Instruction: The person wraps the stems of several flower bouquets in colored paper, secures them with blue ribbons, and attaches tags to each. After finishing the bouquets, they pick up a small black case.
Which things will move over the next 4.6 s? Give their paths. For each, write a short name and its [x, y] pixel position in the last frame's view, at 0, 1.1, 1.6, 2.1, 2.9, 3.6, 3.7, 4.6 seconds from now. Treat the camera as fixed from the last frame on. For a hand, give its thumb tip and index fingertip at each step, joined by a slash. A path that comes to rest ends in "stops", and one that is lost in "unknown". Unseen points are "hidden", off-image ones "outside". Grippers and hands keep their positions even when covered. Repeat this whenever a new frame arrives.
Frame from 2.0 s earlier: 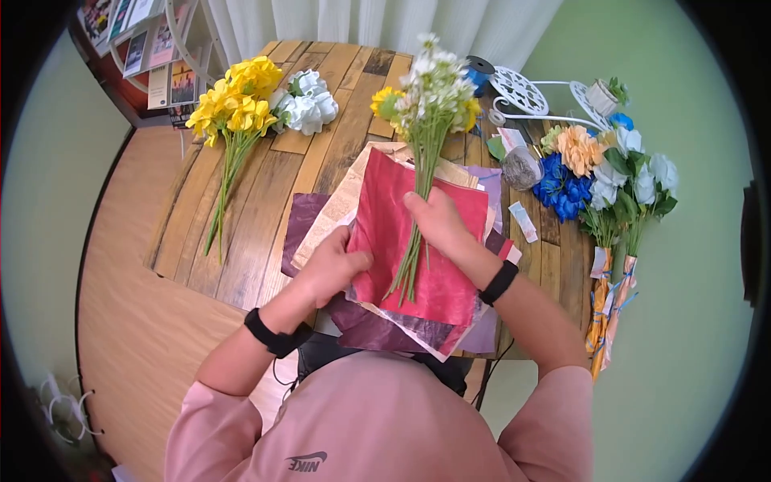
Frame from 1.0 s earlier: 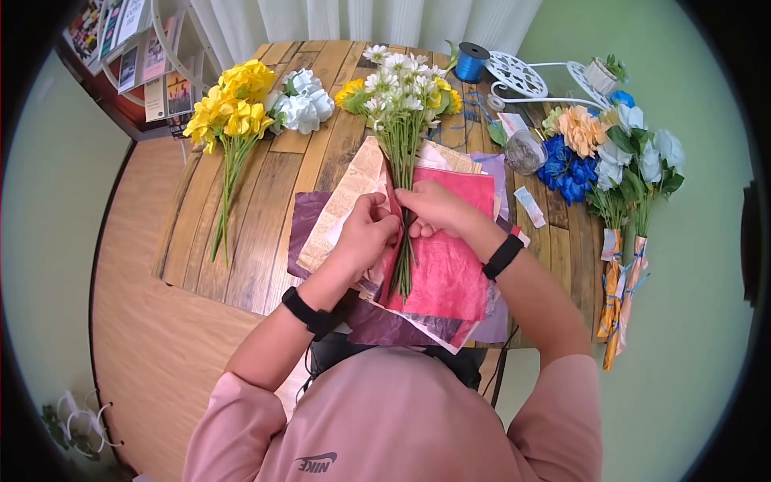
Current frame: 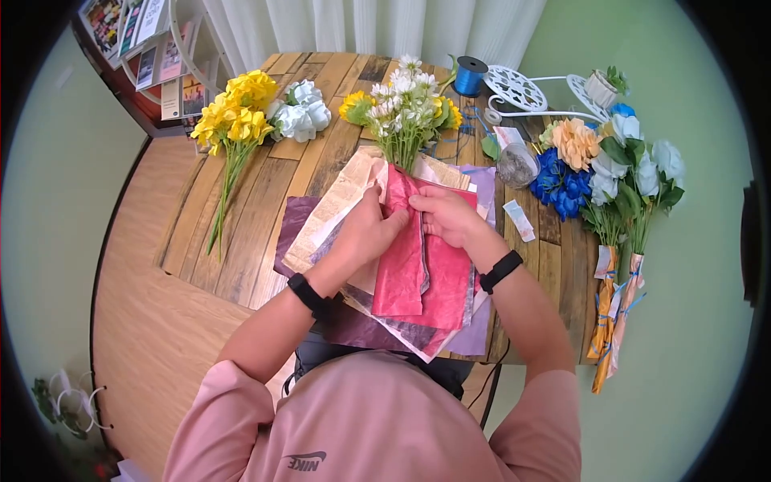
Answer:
sunflower and white daisy bouquet: [402, 154] [395, 149] [395, 147] [399, 150] [397, 145] [405, 151] [405, 154] [411, 132]
red wrapping paper sheet: [422, 253] [415, 255] [411, 254] [408, 251] [393, 243] [379, 252] [376, 257] [409, 250]
left hand: [402, 215]/[382, 195] [402, 224]/[405, 201] [400, 217]/[403, 203] [405, 208]/[417, 199] [393, 189]/[407, 196] [386, 194]/[406, 204] [378, 188]/[401, 194] [405, 209]/[393, 205]
right hand: [411, 196]/[408, 198] [389, 174]/[411, 162] [402, 164]/[405, 164] [412, 177]/[417, 185] [422, 172]/[413, 163] [399, 185]/[389, 196] [393, 186]/[383, 195] [394, 155]/[397, 165]

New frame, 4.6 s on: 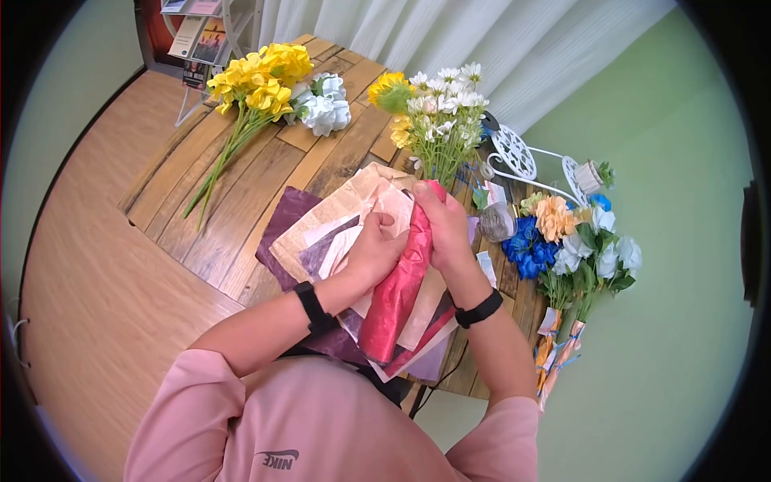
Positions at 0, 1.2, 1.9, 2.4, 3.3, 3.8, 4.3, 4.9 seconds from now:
sunflower and white daisy bouquet: [437, 171] [451, 169] [450, 178] [438, 183] [429, 193] [433, 193] [437, 178] [457, 171]
red wrapping paper sheet: [401, 275] [399, 266] [396, 259] [380, 267] [383, 272] [395, 273] [406, 267] [410, 261]
left hand: [405, 236]/[393, 228] [424, 235]/[420, 218] [391, 285]/[408, 254] [412, 250]/[409, 224] [396, 271]/[396, 254] [414, 273]/[413, 259] [366, 371]/[392, 354] [424, 273]/[415, 262]
right hand: [420, 188]/[417, 197] [438, 177]/[427, 186] [432, 189]/[427, 185] [417, 193]/[413, 188] [420, 213]/[428, 198] [410, 213]/[406, 213] [419, 183]/[421, 192] [447, 178]/[435, 191]

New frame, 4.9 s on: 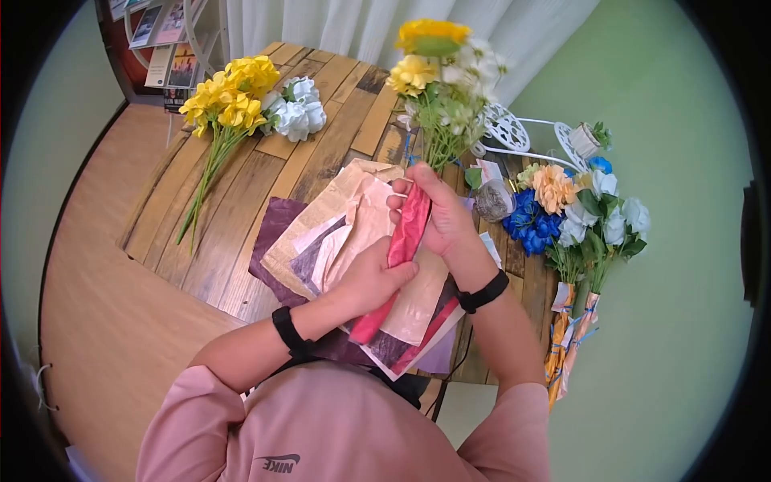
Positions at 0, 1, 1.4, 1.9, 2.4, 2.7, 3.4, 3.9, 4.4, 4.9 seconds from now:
sunflower and white daisy bouquet: [434, 154] [437, 170] [419, 183] [415, 183] [409, 176] [406, 176] [410, 175] [412, 158] [424, 181] [427, 167]
strip of blue ribbon: hidden hidden hidden hidden [465, 178] [468, 180] [570, 195] [469, 257] [440, 251] [411, 223]
left hand: [416, 266]/[407, 255] [419, 236]/[415, 241] [408, 239]/[405, 247] [406, 239]/[404, 248] [403, 236]/[401, 243] [401, 236]/[403, 240] [402, 233]/[401, 241] [404, 214]/[412, 222] [412, 232]/[418, 240] [411, 223]/[420, 253]
right hand: [423, 163]/[413, 179] [421, 168]/[410, 178] [442, 221]/[436, 221] [500, 279]/[499, 272] [472, 165]/[475, 166] [463, 158]/[469, 160] [575, 181]/[571, 189] [478, 265]/[482, 270] [471, 228]/[473, 235] [415, 176]/[415, 187]

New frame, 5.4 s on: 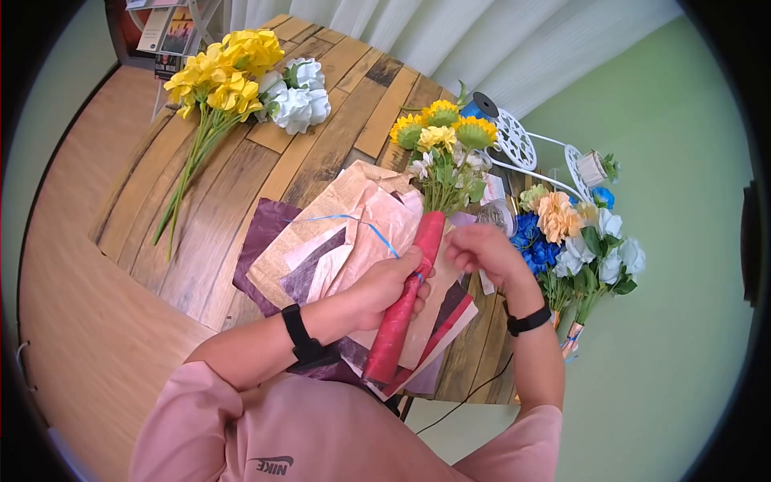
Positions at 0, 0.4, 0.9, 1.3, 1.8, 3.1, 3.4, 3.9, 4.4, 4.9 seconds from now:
sunflower and white daisy bouquet: [438, 202] [446, 196] [431, 204] [432, 216] [434, 220] [445, 227] [449, 235] [435, 236] [438, 249] [442, 259]
red wrapping paper sheet: [406, 295] [426, 296] [399, 295] [393, 305] [395, 311] [429, 323] [422, 330] [388, 316] [398, 331] [395, 338]
strip of blue ribbon: [395, 252] [408, 252] [410, 279] [407, 293] [408, 298] [431, 298] [429, 305] [402, 293] [409, 311] [409, 320]
left hand: [417, 247]/[432, 276] [433, 246]/[450, 274] [414, 244]/[426, 277] [416, 272]/[402, 264] [417, 279]/[403, 278] [423, 285]/[424, 284] [424, 292]/[422, 293] [394, 288]/[396, 276] [414, 333]/[399, 307] [399, 331]/[390, 313]
right hand: [454, 230]/[447, 236] [392, 214]/[367, 255] [424, 254]/[417, 260] [432, 260]/[430, 266] [401, 253]/[402, 261] [413, 264]/[390, 277] [417, 271]/[390, 283] [428, 293]/[416, 296] [433, 302]/[427, 297] [426, 323]/[420, 321]

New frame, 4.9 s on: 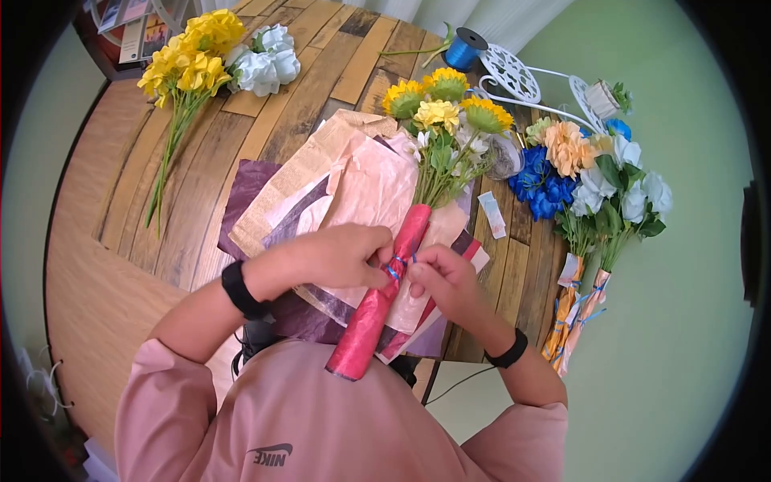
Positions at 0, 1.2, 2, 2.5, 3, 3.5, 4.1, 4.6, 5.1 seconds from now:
red wrapping paper sheet: [382, 289] [366, 286] [374, 283] [363, 278] [377, 287] [380, 280] [373, 276] [386, 280] [383, 275]
strip of blue ribbon: [396, 268] [385, 268] [391, 260] [385, 259] [397, 265] [401, 259] [408, 243] [416, 252] [414, 237]
left hand: [384, 280]/[374, 261] [416, 251]/[416, 240] [388, 228]/[393, 238] [396, 237]/[396, 240] [411, 252]/[402, 263] [401, 255]/[403, 246] [398, 248]/[392, 242] [399, 259]/[401, 252] [395, 251]/[407, 242]
right hand: [416, 270]/[411, 269] [393, 260]/[391, 259] [421, 257]/[410, 254] [419, 268]/[416, 266] [421, 256]/[421, 250] [416, 254]/[411, 250] [418, 239]/[414, 256] [417, 239]/[414, 250] [424, 238]/[413, 237]

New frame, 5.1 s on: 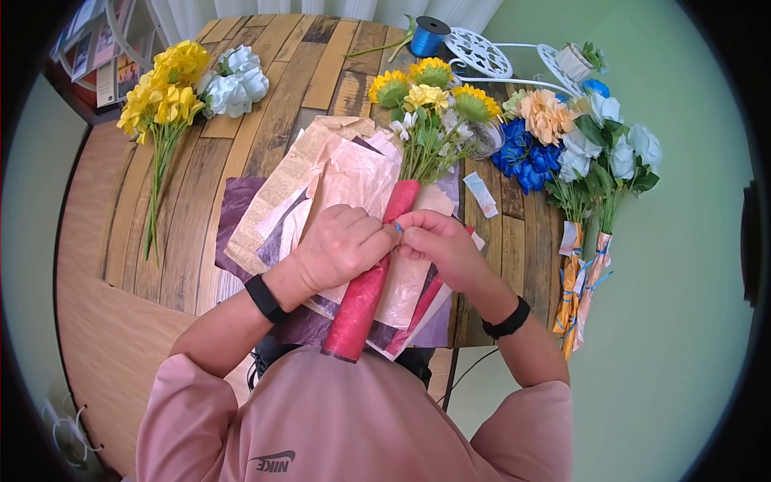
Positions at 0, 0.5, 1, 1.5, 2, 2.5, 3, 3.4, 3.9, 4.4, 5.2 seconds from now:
sunflower and white daisy bouquet: [414, 172] [412, 172] [410, 180] [404, 180] stops
strip of blue ribbon: [398, 228] [396, 232] [389, 250] [384, 251] [384, 250] [383, 244] [390, 247] [391, 255] stops
left hand: [381, 244]/[390, 233] [386, 242]/[382, 239] [367, 252]/[363, 255] [395, 226]/[390, 234] [386, 229]/[377, 236] [390, 261]/[389, 250] [388, 242]/[387, 240] [393, 245]/[393, 246] [389, 237]/[388, 239] [386, 253]/[387, 238] [380, 250]/[378, 239]
right hand: [408, 227]/[398, 227] [400, 223]/[395, 231] [417, 229]/[410, 232] [420, 227]/[411, 229] [415, 237]/[412, 238] [394, 245]/[392, 241] [408, 247]/[409, 241] [404, 236]/[401, 217] [390, 251]/[392, 228] [393, 247]/[397, 240] [395, 253]/[397, 246]

